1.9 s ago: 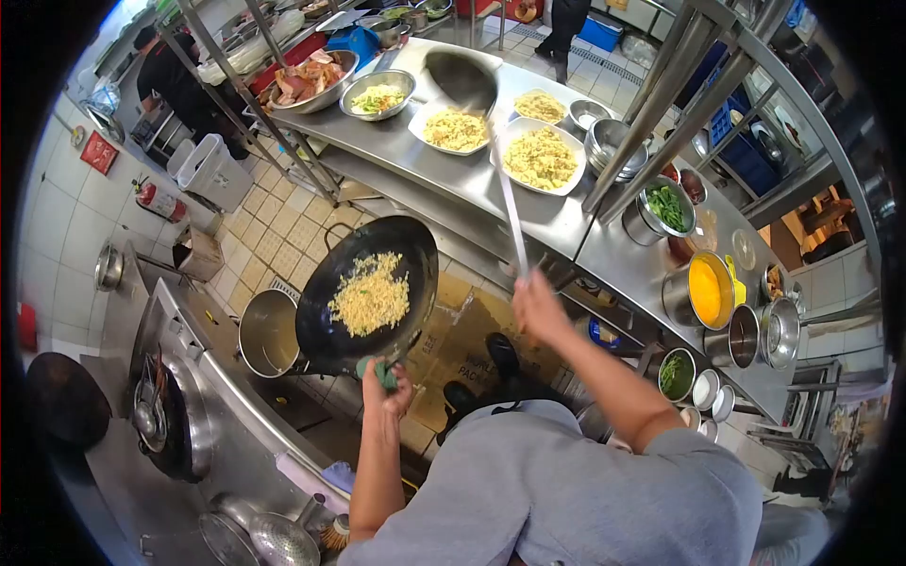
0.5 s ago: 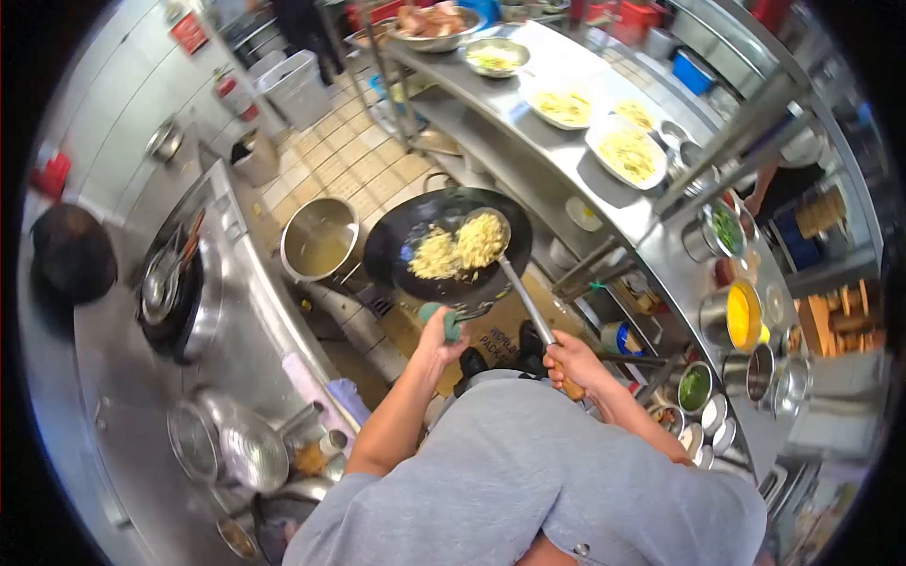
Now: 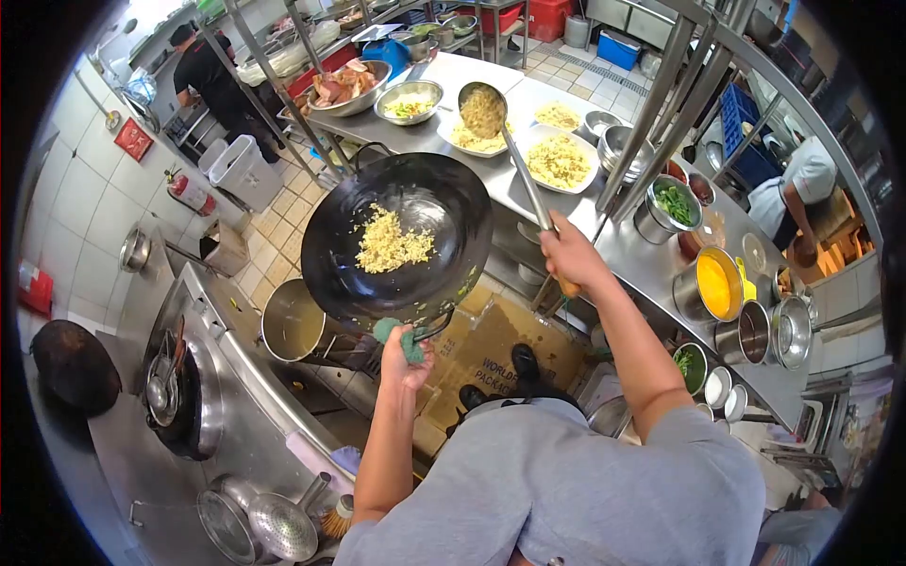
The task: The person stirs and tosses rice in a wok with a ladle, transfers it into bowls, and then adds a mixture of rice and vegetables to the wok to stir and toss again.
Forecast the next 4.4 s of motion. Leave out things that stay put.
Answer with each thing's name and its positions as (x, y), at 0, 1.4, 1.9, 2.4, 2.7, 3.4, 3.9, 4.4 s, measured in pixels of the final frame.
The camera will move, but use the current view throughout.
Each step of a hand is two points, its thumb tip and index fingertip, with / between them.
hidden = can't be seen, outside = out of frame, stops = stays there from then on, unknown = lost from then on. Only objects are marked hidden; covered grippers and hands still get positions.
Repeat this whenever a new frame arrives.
large black wok: (396, 242) (398, 276) (390, 284) (430, 327) (430, 328) (415, 293) (403, 287) (416, 309)
long steel ladle with wooden handle: (522, 173) (480, 270) (420, 327) (570, 250) (587, 203) (493, 309) (503, 292) (442, 333)
small green cloth: (401, 338) (410, 329) (411, 351) (424, 390) (422, 388) (423, 368) (421, 342) (420, 361)
left hand: (408, 324)/(417, 330) (410, 315)/(416, 322) (420, 341)/(422, 344) (432, 378)/(438, 386) (432, 378)/(437, 386) (429, 357)/(436, 362) (426, 327)/(431, 334) (425, 349)/(428, 355)
right hand: (544, 236)/(540, 221) (541, 348)/(534, 309) (461, 345)/(453, 340) (587, 331)/(588, 300) (576, 295)/(596, 269) (534, 387)/(545, 388) (539, 369)/(542, 343) (493, 348)/(474, 356)

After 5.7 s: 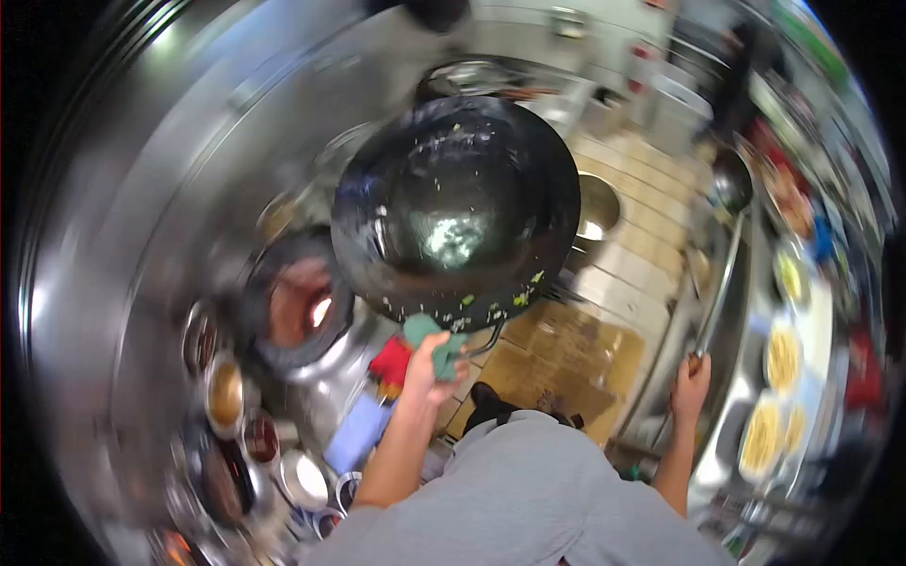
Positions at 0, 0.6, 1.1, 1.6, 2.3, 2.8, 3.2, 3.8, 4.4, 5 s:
large black wok: (456, 212) (303, 308) (301, 298) (301, 298) (301, 298) (301, 298) (301, 298) (301, 298) hidden hidden
long steel ladle with wooden handle: (723, 276) (407, 192) (263, 304) (238, 367) (315, 269) (321, 273) (303, 280) (321, 293) hidden hidden
small green cloth: (433, 344) (331, 372) (374, 396) (447, 358) (393, 389) (397, 356) (392, 366) (392, 366) hidden hidden
left hand: (441, 330)/(457, 342) (317, 356)/(325, 359) (349, 388)/(366, 385) (586, 450)/(586, 458) (391, 383)/(367, 388) (369, 338)/(346, 334) (328, 329)/(327, 325) (494, 436)/(497, 435) (591, 388)/(590, 388) (675, 372)/(671, 372)
right hand: (685, 363)/(690, 355) (478, 275)/(470, 260) (331, 296)/(317, 294) (267, 362)/(270, 362) (351, 264)/(349, 263) (365, 286)/(363, 285) (371, 291)/(350, 272) (345, 280)/(330, 280) (447, 494)/(448, 512) (540, 403)/(535, 404)

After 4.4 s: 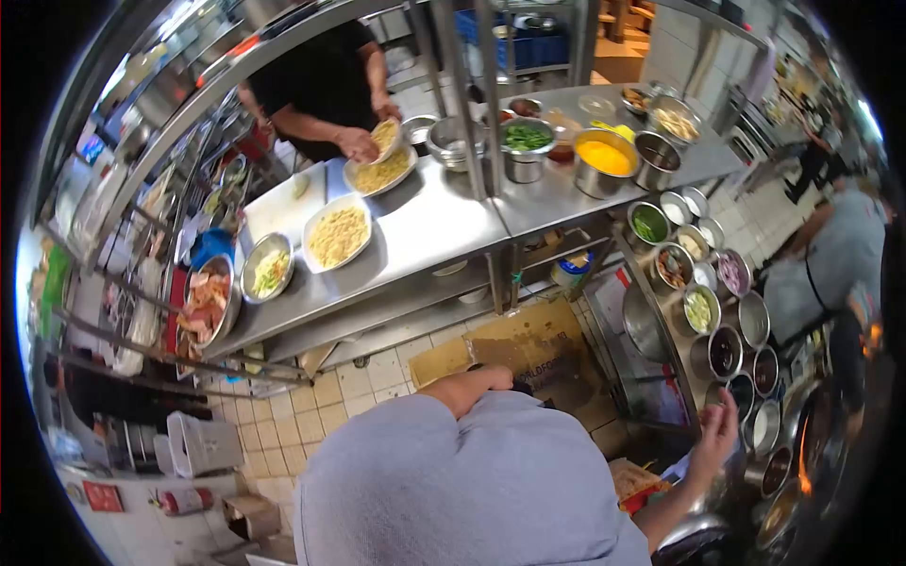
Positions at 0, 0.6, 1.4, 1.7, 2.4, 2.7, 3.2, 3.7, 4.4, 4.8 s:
steel colander of rice and shredded vegetables: (268, 267) (268, 267) (267, 268) (265, 267) (261, 263) (268, 268) (269, 282) (269, 285) (273, 288) (277, 289)
left hand: (509, 387)/(508, 386) (429, 332)/(431, 334) (262, 300)/(271, 303) (267, 291)/(282, 289) (257, 278)/(264, 276) (251, 303)/(257, 309) (262, 314)/(266, 316) (273, 315)/(278, 310) (279, 315)/(284, 310) (280, 317)/(287, 317)
right hand: (717, 408)/(722, 391) (551, 403)/(554, 405) (513, 337)/(518, 340) (509, 348)/(515, 351) (510, 349)/(513, 350) (511, 353)/(514, 356) (501, 348)/(505, 351) (502, 345)/(507, 347) (501, 351)/(503, 352) (511, 349)/(513, 353)

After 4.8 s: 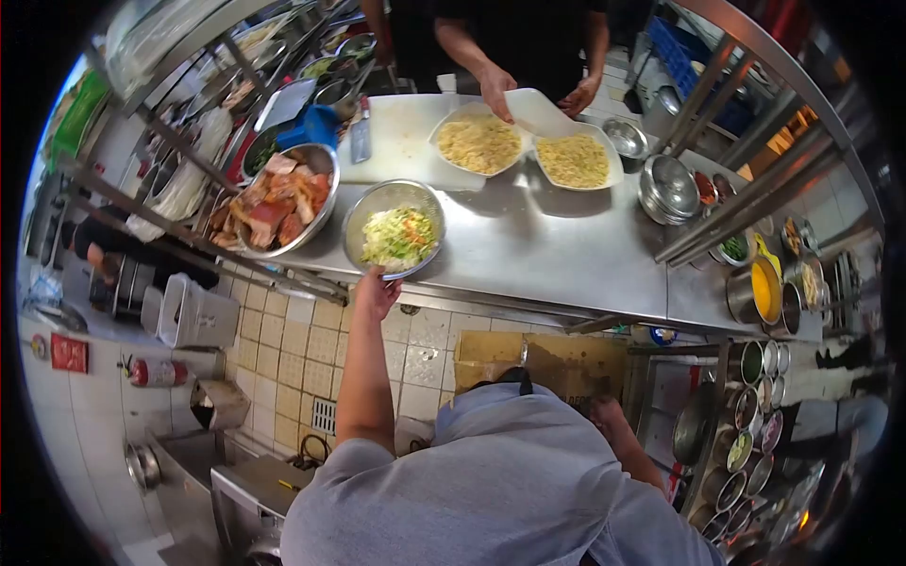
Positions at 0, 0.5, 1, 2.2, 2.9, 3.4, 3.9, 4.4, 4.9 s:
steel colander of rice and shredded vegetables: (394, 231) (394, 229) (393, 229) (627, 331) (686, 360) (693, 365) (697, 363) (699, 359) (698, 351)
left hand: (383, 267)/(389, 268) (360, 259)/(364, 268) (345, 256)/(347, 259) (588, 347)/(588, 350) (661, 389)/(661, 387) (674, 396)/(674, 394) (677, 395)/(676, 392) (674, 384)/(672, 381) (676, 358)/(675, 357)
right hand: (591, 400)/(588, 402) (584, 397)/(582, 402) (581, 411)/(583, 408) (605, 426)/(600, 430) (677, 431)/(673, 437) (679, 425)/(675, 430) (680, 424)/(674, 427) (670, 422)/(664, 425) (685, 439)/(675, 451)

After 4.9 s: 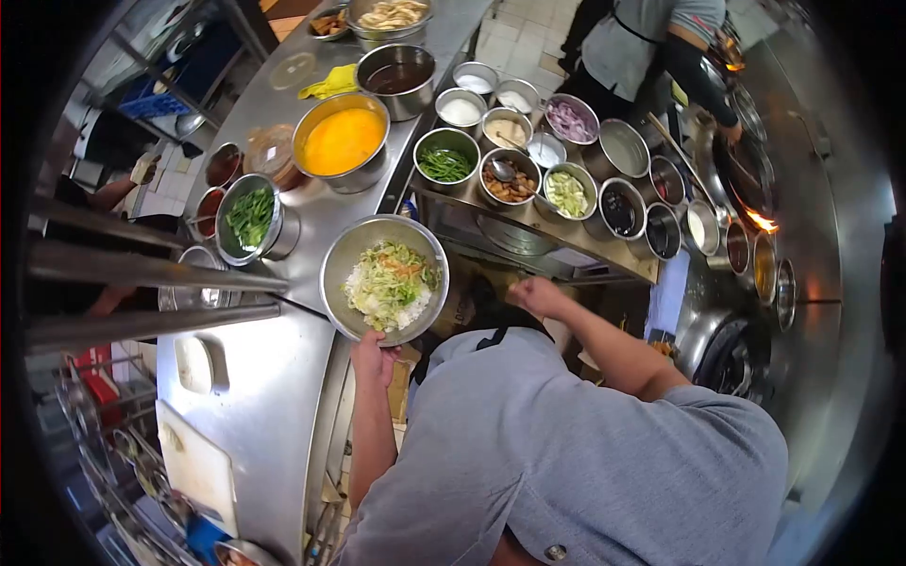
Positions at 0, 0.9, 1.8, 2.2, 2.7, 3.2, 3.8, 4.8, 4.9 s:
steel colander of rice and shredded vegetables: (385, 280) (404, 213) (430, 214) (428, 215) (424, 205) (426, 196) (430, 221) (459, 168) (460, 175)
small steel seasoning spoon: (510, 139) (511, 122) (516, 121) (504, 121) (513, 125) (521, 84) (468, 97) (531, 104) (531, 119)
left hand: (379, 330)/(381, 321) (408, 253)/(413, 245) (426, 245)/(420, 243) (429, 241)/(421, 238) (425, 235)/(411, 232) (421, 233)/(416, 231) (428, 252)/(419, 248) (443, 208)/(447, 204) (442, 224)/(451, 217)
right hand: (510, 290)/(522, 302) (513, 131)/(507, 126) (533, 116)/(530, 119) (516, 118)/(514, 118) (536, 119)/(533, 122) (554, 85)/(547, 83) (477, 95)/(473, 95) (564, 104)/(559, 101) (554, 116)/(549, 113)

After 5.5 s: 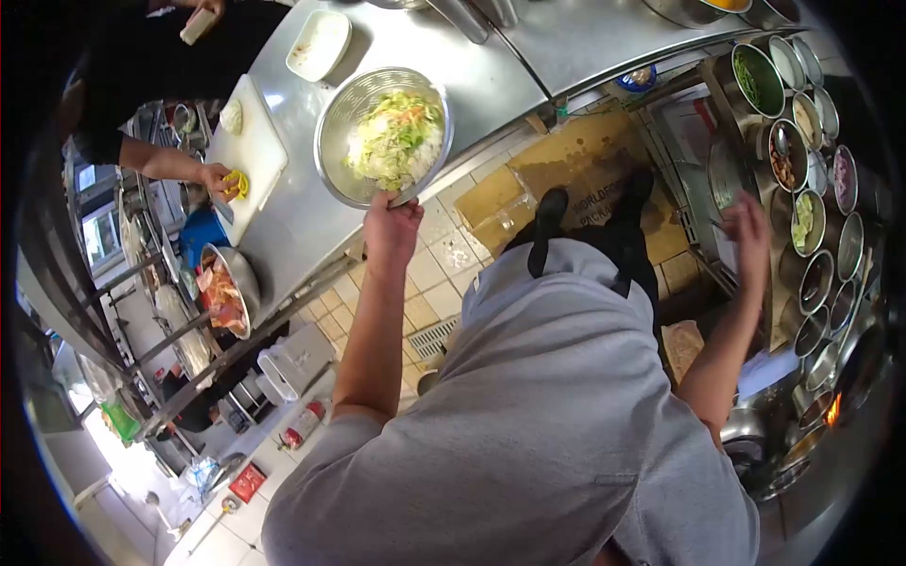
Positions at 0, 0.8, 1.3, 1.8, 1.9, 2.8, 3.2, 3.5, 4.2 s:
long steel ladle with wooden handle: hidden (689, 482) (689, 482) (689, 482) (689, 482) (678, 507) (760, 444) (812, 247) (773, 81)
steel colander of rice and shredded vegetables: (384, 139) (365, 87) (365, 87) (365, 87) (365, 87) (365, 87) (365, 87) (365, 87) (521, 110)
left hand: (391, 188)/(400, 186) (448, 216)/(442, 220) (638, 224)/(635, 216) (712, 217)/(706, 213) (717, 223)/(712, 221) (656, 219)/(649, 216) (595, 210)/(594, 205) (517, 162)/(528, 170) (473, 162)/(483, 150)
right hand: (741, 207)/(737, 197) (646, 362)/(641, 367) (651, 355)/(649, 365) (674, 382)/(672, 379) (702, 446)/(701, 439) (661, 502)/(660, 498) (691, 487)/(707, 473) (773, 401)/(797, 354) (823, 177)/(812, 163)

